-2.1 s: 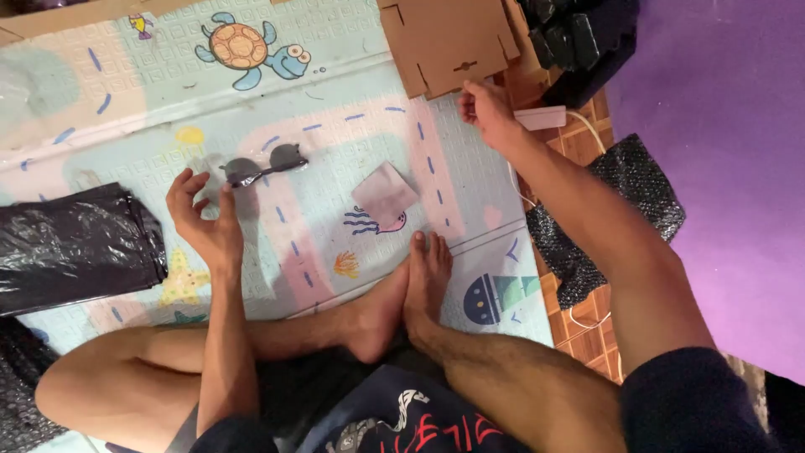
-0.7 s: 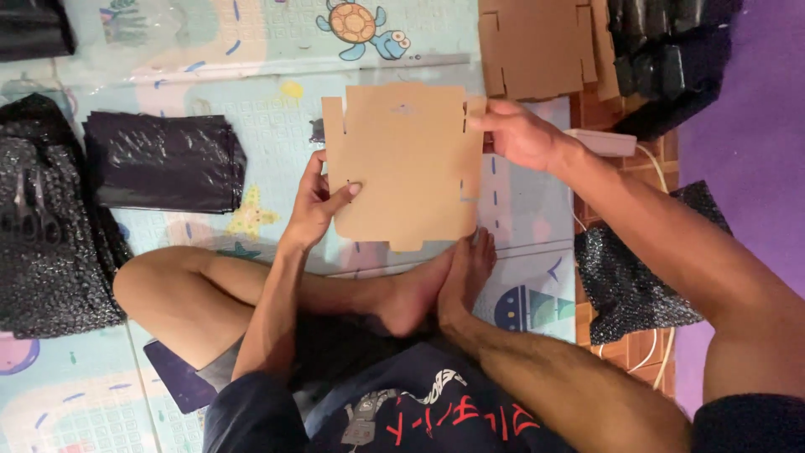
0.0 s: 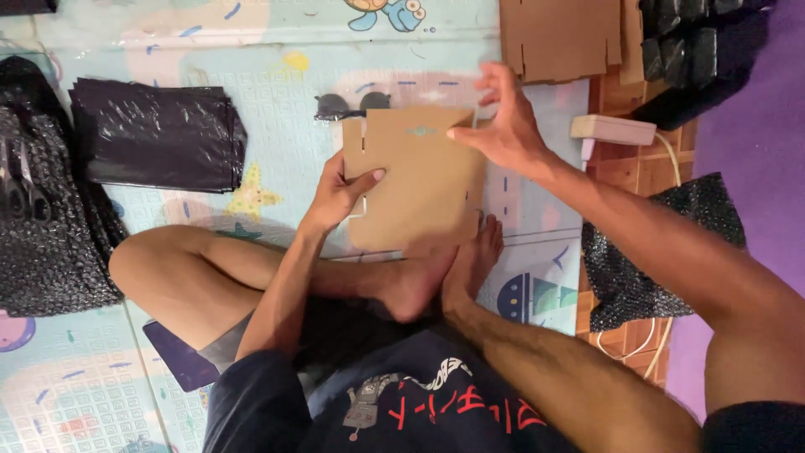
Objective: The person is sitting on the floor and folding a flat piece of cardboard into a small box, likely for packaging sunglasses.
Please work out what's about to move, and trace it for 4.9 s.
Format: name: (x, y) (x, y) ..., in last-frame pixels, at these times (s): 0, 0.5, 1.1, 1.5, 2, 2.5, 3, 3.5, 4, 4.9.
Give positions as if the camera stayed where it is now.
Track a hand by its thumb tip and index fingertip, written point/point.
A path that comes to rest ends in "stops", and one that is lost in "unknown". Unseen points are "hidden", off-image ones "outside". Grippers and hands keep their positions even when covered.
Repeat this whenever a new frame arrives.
flat brown cardboard box blank: (413, 179) (413, 187) (415, 199) (423, 218) (450, 243) (444, 228) (438, 172) (416, 159) (396, 158) (392, 143)
left hand: (380, 171)/(381, 150) (394, 178)/(390, 168) (384, 192)/(383, 186) (394, 202)/(393, 194) (419, 218)/(424, 206) (411, 199)/(419, 156) (395, 150)/(386, 129) (362, 145)/(346, 106) (337, 140)/(317, 100) (347, 132)/(315, 91)
right hand: (451, 135)/(484, 69) (433, 168)/(431, 139) (432, 180)/(442, 168) (428, 205)/(435, 199) (459, 188)/(431, 218) (528, 182)/(521, 176) (629, 170)/(619, 157) (583, 155)/(575, 154) (465, 132)/(460, 104) (455, 122)/(450, 124)

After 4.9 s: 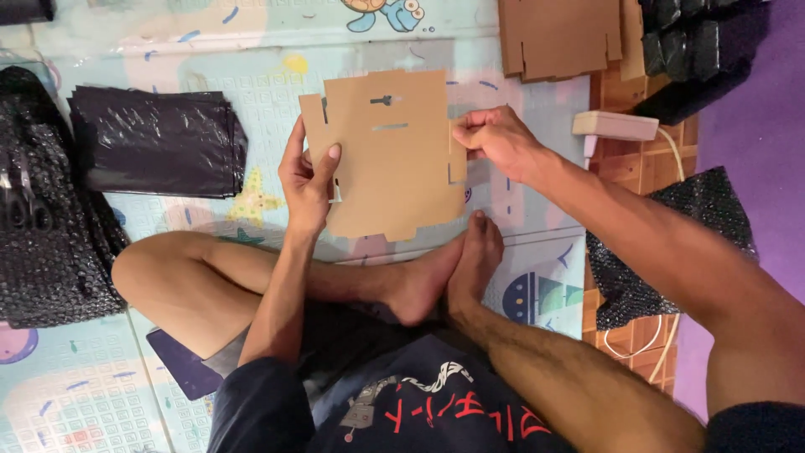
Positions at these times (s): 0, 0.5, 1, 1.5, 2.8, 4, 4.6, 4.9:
flat brown cardboard box blank: (389, 154) (395, 154) (396, 145) (406, 144) (410, 151) (387, 146) (391, 138) (380, 141)
left hand: (341, 145)/(308, 103) (337, 148)/(317, 109) (342, 151)/(303, 107) (342, 150)/(325, 110) (341, 148)/(346, 139) (330, 130)/(334, 131) (361, 162)/(338, 151) (350, 141)/(328, 132)
right hand: (452, 130)/(448, 132) (462, 104)/(471, 97) (464, 121)/(460, 114) (471, 135)/(472, 132) (470, 129)/(469, 127) (457, 149)/(453, 128) (479, 126)/(471, 118) (463, 147)/(460, 111)

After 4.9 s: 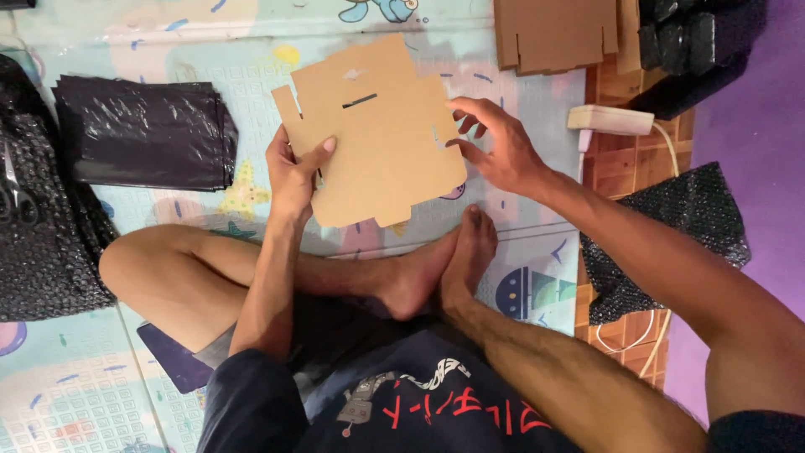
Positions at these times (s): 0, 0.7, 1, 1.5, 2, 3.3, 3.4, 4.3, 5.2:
flat brown cardboard box blank: (370, 133) (383, 129) (386, 133) (375, 140) (388, 149) (414, 127) (414, 136) (415, 121) (413, 122)
left hand: (339, 133)/(317, 124) (350, 146)/(320, 133) (355, 156)/(326, 148) (338, 147)/(320, 117) (347, 152)/(337, 123) (356, 163)/(351, 157) (352, 158)/(345, 159) (329, 138)/(332, 113) (347, 161)/(348, 144)
right hand: (454, 141)/(451, 103) (458, 128)/(478, 114) (458, 125)/(466, 104) (448, 140)/(440, 97) (453, 119)/(453, 118) (451, 111)/(447, 114) (453, 117)/(449, 127) (463, 115)/(468, 125) (460, 112)/(452, 115)

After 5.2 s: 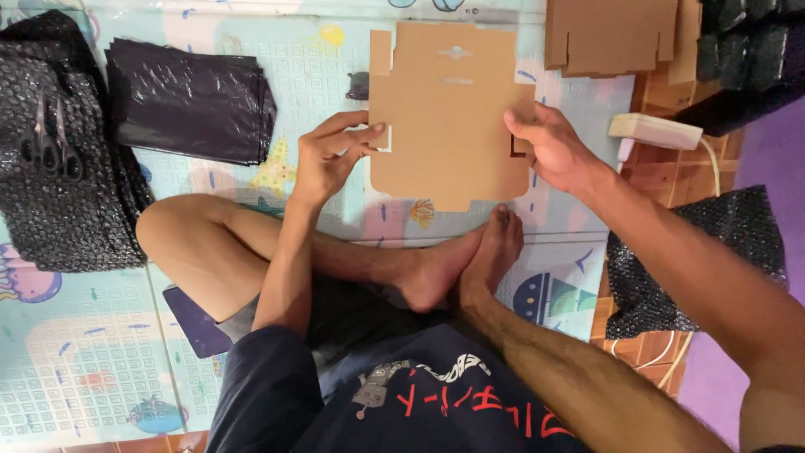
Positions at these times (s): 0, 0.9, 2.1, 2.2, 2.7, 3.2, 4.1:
flat brown cardboard box blank: (452, 116) (429, 124) (433, 138) (432, 138) (432, 152) (424, 153) (424, 148)
left hand: (380, 149)/(383, 133) (360, 122)/(370, 141) (384, 138)/(369, 94) (382, 135)/(369, 93) (391, 154)/(368, 108) (346, 131)/(368, 107) (375, 138)/(382, 147)
right hand: (501, 110)/(492, 113) (477, 133)/(480, 141) (495, 121)/(514, 71) (492, 123)/(495, 83) (487, 136)/(489, 112) (492, 142)/(476, 145) (463, 127)/(462, 131)

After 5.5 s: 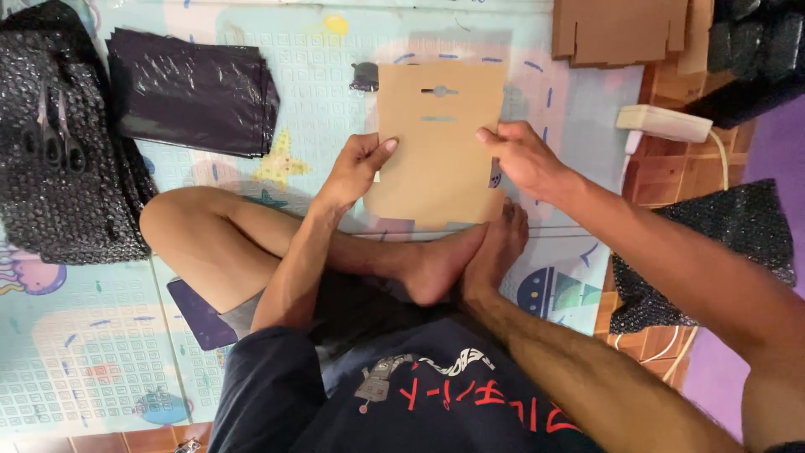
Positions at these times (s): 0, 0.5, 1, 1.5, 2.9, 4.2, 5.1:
flat brown cardboard box blank: (438, 143) (442, 136) (440, 170) (443, 171) (449, 182) (441, 216) (435, 204)
left hand: (397, 142)/(393, 165) (398, 136)/(373, 141) (411, 142)/(406, 132) (411, 160)/(399, 132) (411, 148)/(410, 135) (411, 185)/(424, 165) (410, 137)/(410, 156)
right hand: (476, 129)/(487, 152) (480, 128)/(495, 128) (484, 150)/(479, 127) (483, 157)/(475, 134) (481, 152)/(475, 139) (471, 208)/(476, 208) (453, 172)/(454, 159)

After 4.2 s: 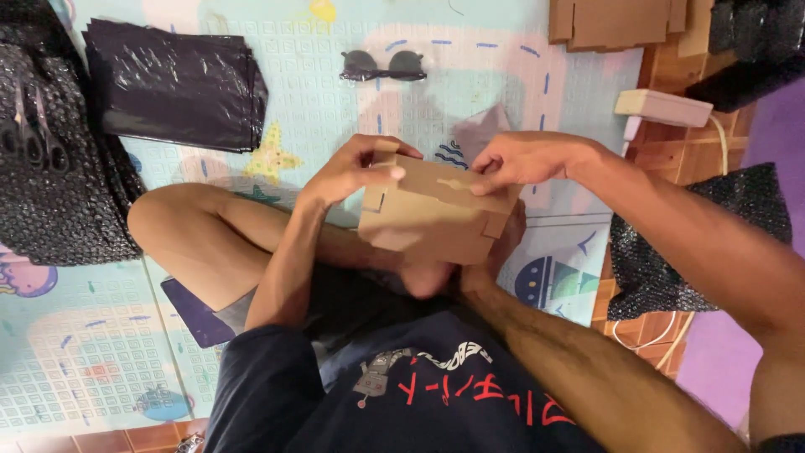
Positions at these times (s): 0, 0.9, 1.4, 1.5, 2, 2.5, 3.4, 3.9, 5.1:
flat brown cardboard box blank: (436, 205) (431, 192) (440, 182) (430, 172) (440, 168) (443, 171) (437, 168) (421, 168) (438, 188)
left hand: (405, 174)/(418, 152) (404, 123)/(404, 143) (416, 179)/(404, 167) (409, 162)/(407, 150) (427, 160)/(419, 139) (420, 140)/(433, 125) (409, 130)/(348, 76) (401, 134)/(391, 145) (400, 134)/(396, 121)
right hand: (468, 196)/(473, 195) (448, 159)/(449, 145) (451, 168)/(463, 165) (470, 139)/(477, 112) (466, 170)/(464, 128) (463, 163)/(461, 136) (474, 151)/(497, 148) (459, 157)/(469, 162) (476, 140)/(471, 124)

